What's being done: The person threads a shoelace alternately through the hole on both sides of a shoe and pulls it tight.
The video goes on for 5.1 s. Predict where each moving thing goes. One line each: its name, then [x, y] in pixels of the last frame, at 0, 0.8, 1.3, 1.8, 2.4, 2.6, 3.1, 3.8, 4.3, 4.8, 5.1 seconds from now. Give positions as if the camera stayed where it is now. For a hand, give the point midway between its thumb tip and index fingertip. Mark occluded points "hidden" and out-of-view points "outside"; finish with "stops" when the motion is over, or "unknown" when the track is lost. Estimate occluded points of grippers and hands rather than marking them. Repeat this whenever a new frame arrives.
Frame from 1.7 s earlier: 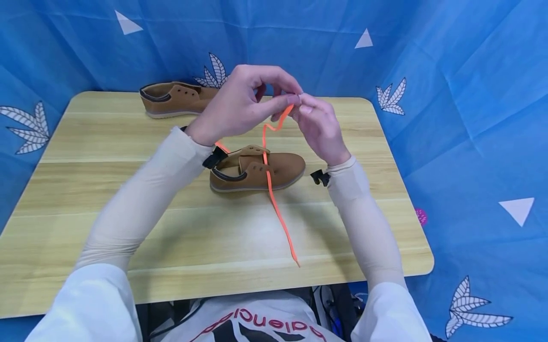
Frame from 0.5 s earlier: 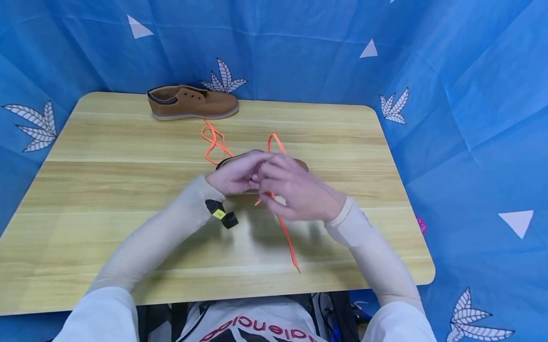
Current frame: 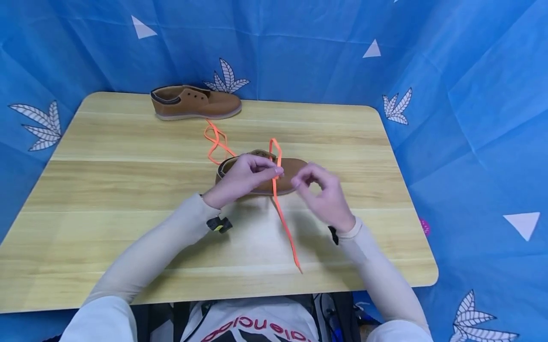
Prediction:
left hand: [279, 173] [283, 205] [286, 190] [289, 191] [259, 164] [258, 173] [261, 175] [260, 171] [257, 169] [255, 160] [252, 152]
right hand: [286, 184] [280, 164] [273, 201] [274, 193] [274, 178] [271, 177] [265, 177] [263, 179] [264, 174] stops

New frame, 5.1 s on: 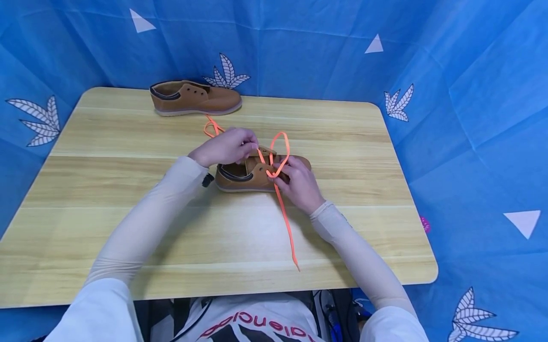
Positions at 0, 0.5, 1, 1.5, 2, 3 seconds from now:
left hand: [253, 149] [251, 137] [248, 128] [245, 116] [239, 93] unknown

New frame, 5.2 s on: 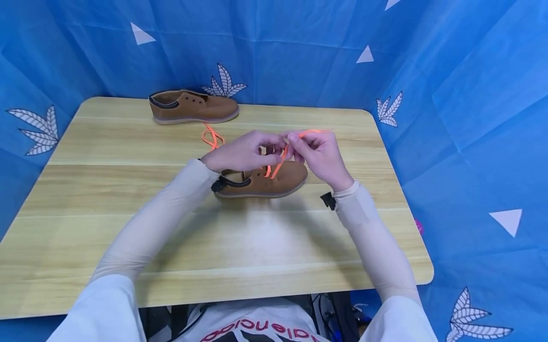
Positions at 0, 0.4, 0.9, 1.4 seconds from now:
left hand: [284, 156] [284, 128] [283, 105] unknown
right hand: [283, 143] [287, 110] [289, 117] unknown

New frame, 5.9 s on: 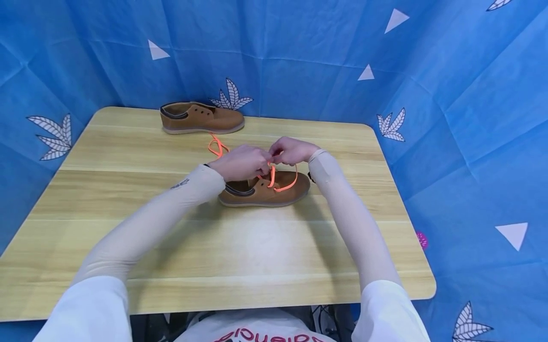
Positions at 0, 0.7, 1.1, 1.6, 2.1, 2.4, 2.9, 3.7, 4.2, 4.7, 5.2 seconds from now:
left hand: [258, 175] [256, 182] [257, 186] [257, 191] [255, 197] [256, 203] [255, 207] [252, 217] [251, 225] [253, 232] [256, 239]
right hand: [267, 161] [261, 153] [260, 153] [260, 154] [260, 152] [263, 151] [267, 156] [267, 169] stops

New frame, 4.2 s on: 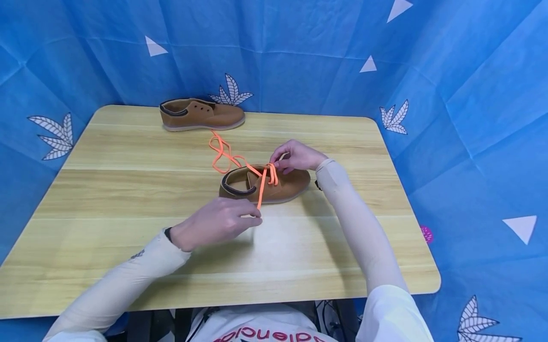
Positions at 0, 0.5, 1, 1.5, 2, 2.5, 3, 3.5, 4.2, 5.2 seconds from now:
left hand: [251, 221] [254, 228] [257, 235] [255, 233] [260, 237] [267, 244] [265, 252] [252, 192] [244, 167] [230, 135]
right hand: [268, 166] [270, 162] [270, 166] [271, 167] [277, 167] [265, 205] [264, 213] [264, 216] [261, 216] [267, 171]

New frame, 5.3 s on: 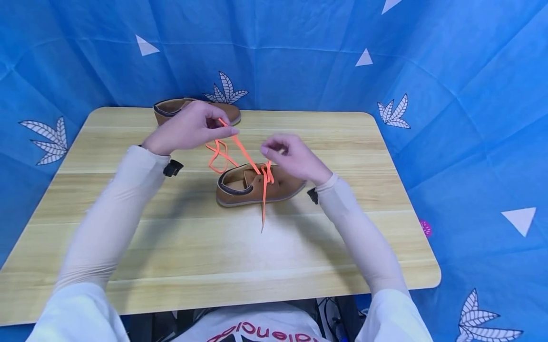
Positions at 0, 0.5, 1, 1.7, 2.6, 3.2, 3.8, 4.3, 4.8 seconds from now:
left hand: [227, 135] [238, 128] [247, 149] [252, 167] [247, 177] [246, 178] [243, 168] [244, 171] [248, 178]
right hand: [256, 154] [232, 134] [240, 122] [244, 120] [242, 127] [242, 133] [239, 147] [240, 151] [247, 162]

